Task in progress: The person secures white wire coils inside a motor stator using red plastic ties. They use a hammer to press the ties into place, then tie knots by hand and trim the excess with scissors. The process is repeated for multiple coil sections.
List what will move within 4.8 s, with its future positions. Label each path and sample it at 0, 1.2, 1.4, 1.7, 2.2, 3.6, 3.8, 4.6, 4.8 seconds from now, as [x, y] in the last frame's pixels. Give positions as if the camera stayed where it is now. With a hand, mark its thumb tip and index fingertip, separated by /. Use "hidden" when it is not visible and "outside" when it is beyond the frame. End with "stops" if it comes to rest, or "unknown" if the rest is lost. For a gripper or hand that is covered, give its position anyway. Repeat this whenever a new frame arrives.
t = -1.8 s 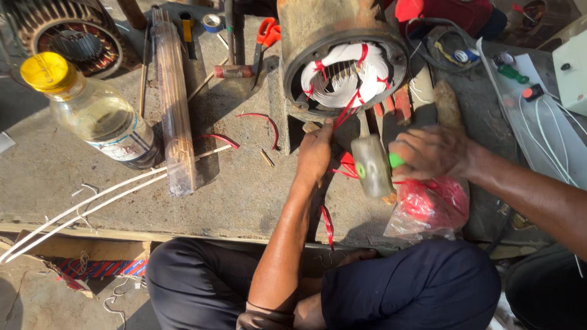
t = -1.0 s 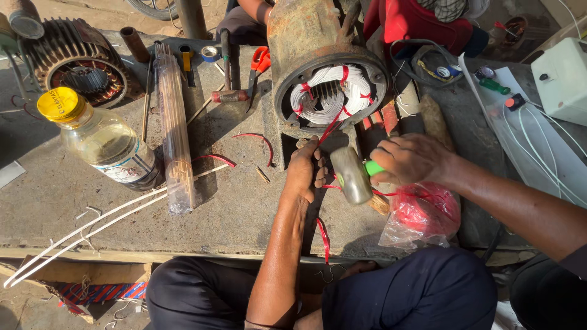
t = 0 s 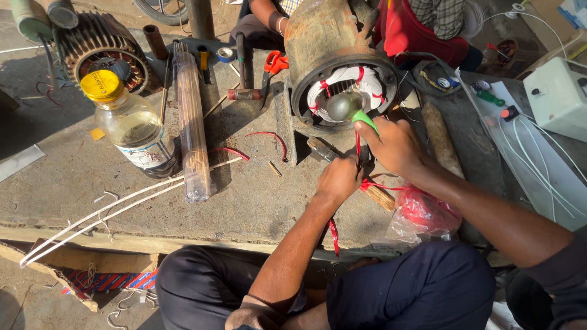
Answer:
green-handled hammer: [351, 112] [394, 182] [375, 129] [368, 133] [373, 174] [346, 152] [369, 128] [374, 127] [441, 130]
red plastic tie strip: [358, 145] [342, 124] [339, 125] [338, 121] [339, 121] [357, 126] [360, 161] [344, 128] [354, 125]
left hand: [361, 168]/[356, 164] [327, 129]/[332, 156] [325, 123]/[331, 150] [322, 122]/[326, 148] [320, 123]/[319, 142] [360, 164]/[359, 157] [360, 164]/[356, 161] [322, 128]/[335, 157] [342, 137]/[345, 164]
right hand: [359, 125]/[372, 129] [409, 185]/[417, 162] [387, 147]/[404, 128] [381, 162]/[395, 143] [382, 160]/[394, 138] [364, 144]/[383, 134] [379, 141]/[398, 134] [389, 139]/[408, 120] [443, 141]/[467, 145]

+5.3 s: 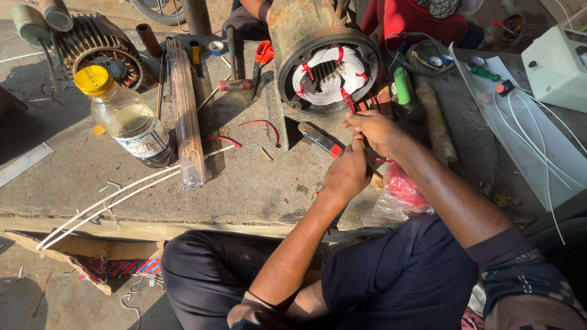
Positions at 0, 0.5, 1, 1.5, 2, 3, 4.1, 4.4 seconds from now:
red plastic tie strip: [351, 108] [357, 134] [350, 126] [358, 124] [344, 112] [347, 107] [354, 92] [350, 90]
left hand: [373, 167]/[358, 145] [329, 200]/[329, 197] [348, 106]/[341, 124] [345, 114]/[343, 124] [342, 112]/[341, 117] [342, 120]/[341, 117] [334, 106]/[315, 112] [352, 99]/[336, 118]
right hand: [349, 113]/[349, 122] [352, 106]/[352, 122] [350, 141]/[356, 141] [360, 120]/[352, 131] [348, 128]/[351, 125] [346, 106]/[343, 113] [366, 100]/[375, 103] [366, 100]/[362, 109]

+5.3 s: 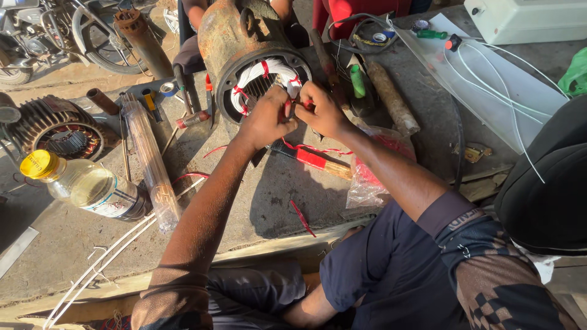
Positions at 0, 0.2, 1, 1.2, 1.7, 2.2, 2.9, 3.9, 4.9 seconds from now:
red plastic tie strip: [292, 105] [293, 104] [296, 115] [295, 104] [278, 101] [288, 106] [293, 119] [271, 120] [275, 106]
left hand: [292, 125]/[283, 112] [284, 114]/[276, 97] [279, 110]/[275, 109] [292, 119]/[282, 118] [274, 116]/[255, 104] [283, 115]/[276, 114] [296, 131]/[300, 124] [278, 116]/[278, 116] [272, 105]/[264, 104]
right hand: [296, 109]/[306, 105] [300, 112]/[304, 102] [301, 106]/[318, 116] [302, 103]/[319, 113] [300, 101]/[318, 113] [303, 105]/[312, 117] [296, 116]/[297, 114] [287, 116]/[287, 111] [290, 116]/[284, 108]

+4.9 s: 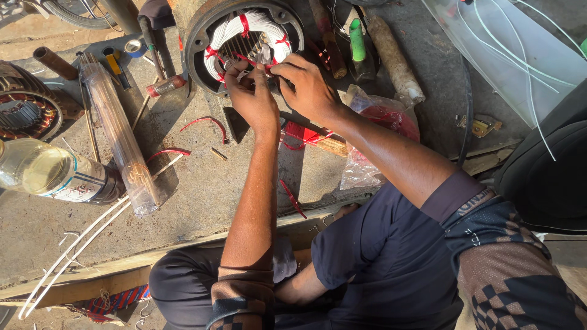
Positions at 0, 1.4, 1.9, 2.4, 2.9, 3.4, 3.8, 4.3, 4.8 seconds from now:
red plastic tie strip: [261, 67] [276, 68] [281, 67] [278, 71] [294, 65] [293, 100] [288, 67] [275, 80] [275, 96]
left hand: [258, 66]/[248, 65] [270, 71]/[274, 79] [269, 82]/[271, 84] [271, 79]/[270, 83] [280, 89]/[263, 88] [287, 73]/[270, 92] [279, 50]/[260, 70] [277, 99]/[282, 110] [243, 60]/[259, 92]
right hand: [280, 80]/[273, 70] [282, 71]/[280, 67] [286, 71]/[294, 50] [279, 65]/[291, 70] [315, 65]/[320, 68] [293, 87]/[299, 83] [288, 86]/[298, 70] [290, 71]/[293, 77] [288, 72]/[297, 83]

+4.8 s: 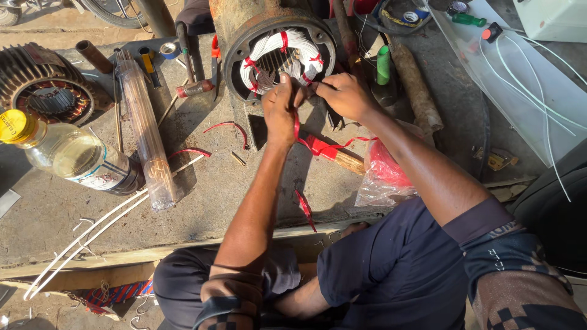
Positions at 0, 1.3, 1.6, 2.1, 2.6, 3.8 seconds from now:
red plastic tie strip: [299, 108] [306, 91] stops
orange-handled scissors: [216, 57] [216, 57] [216, 57] [212, 39] [210, 43] outside
left hand: [280, 72]/[291, 103] [204, 80]/[204, 77] [214, 68]/[204, 72] [212, 63]/[205, 64] [208, 64]/[206, 69] [168, 31]/[165, 44]
right hand: [316, 87]/[324, 98] [353, 148]/[344, 129] [351, 152]/[339, 125] [354, 146]/[338, 117] [356, 143]/[345, 118] [376, 79]/[395, 39]

